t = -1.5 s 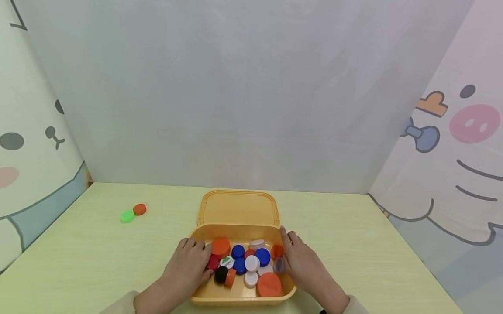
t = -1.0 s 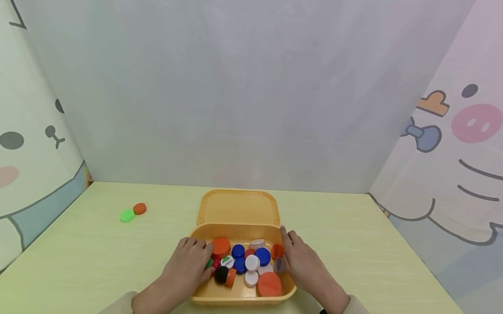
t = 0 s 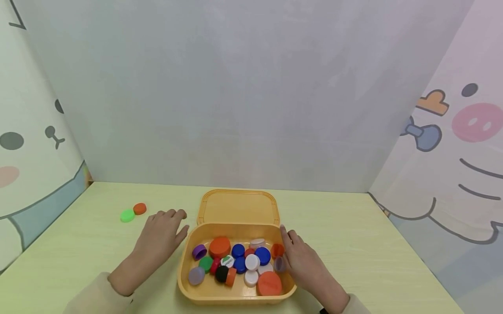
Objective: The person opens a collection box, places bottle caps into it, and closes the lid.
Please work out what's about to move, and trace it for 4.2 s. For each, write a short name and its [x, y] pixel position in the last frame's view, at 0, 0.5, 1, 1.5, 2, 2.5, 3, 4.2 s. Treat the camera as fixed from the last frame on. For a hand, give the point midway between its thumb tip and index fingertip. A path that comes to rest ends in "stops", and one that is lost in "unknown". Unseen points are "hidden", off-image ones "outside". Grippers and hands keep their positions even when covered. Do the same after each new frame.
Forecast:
light green bottle cap: [127, 215] [127, 215] [127, 215] [127, 215] [127, 214] [126, 214] [134, 213] [204, 247]
left hand: [183, 227] [148, 215] [119, 222] [113, 224] [116, 223] [115, 224] [125, 222] [200, 257]

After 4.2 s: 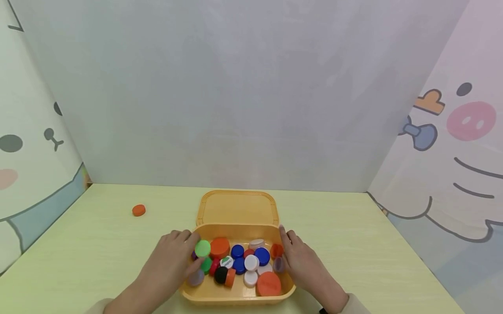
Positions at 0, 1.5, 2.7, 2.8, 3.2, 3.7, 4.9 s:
light green bottle cap: [203, 249] [211, 279] [213, 290] stops
left hand: [199, 257] [207, 287] [204, 251] [200, 244] [174, 223] [146, 218] [130, 218]

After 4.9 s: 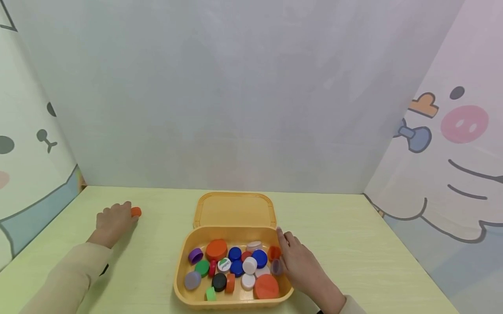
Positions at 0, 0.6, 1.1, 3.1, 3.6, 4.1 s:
small orange bottle cap: [136, 212] [137, 212] [147, 212] [206, 277] stops
left hand: [126, 221] [129, 220] [139, 220] [204, 285] [206, 284] [209, 254]

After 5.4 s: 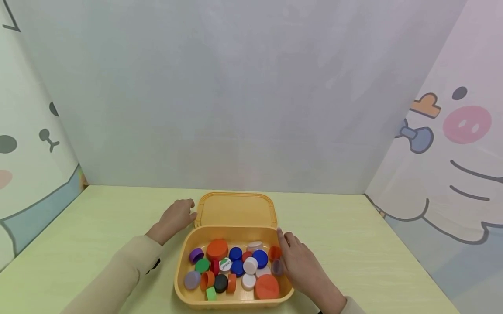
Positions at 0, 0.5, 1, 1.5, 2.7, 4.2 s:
yellow plastic box lid: [236, 211] [236, 211] [236, 211] [236, 210] [238, 208] [236, 199]

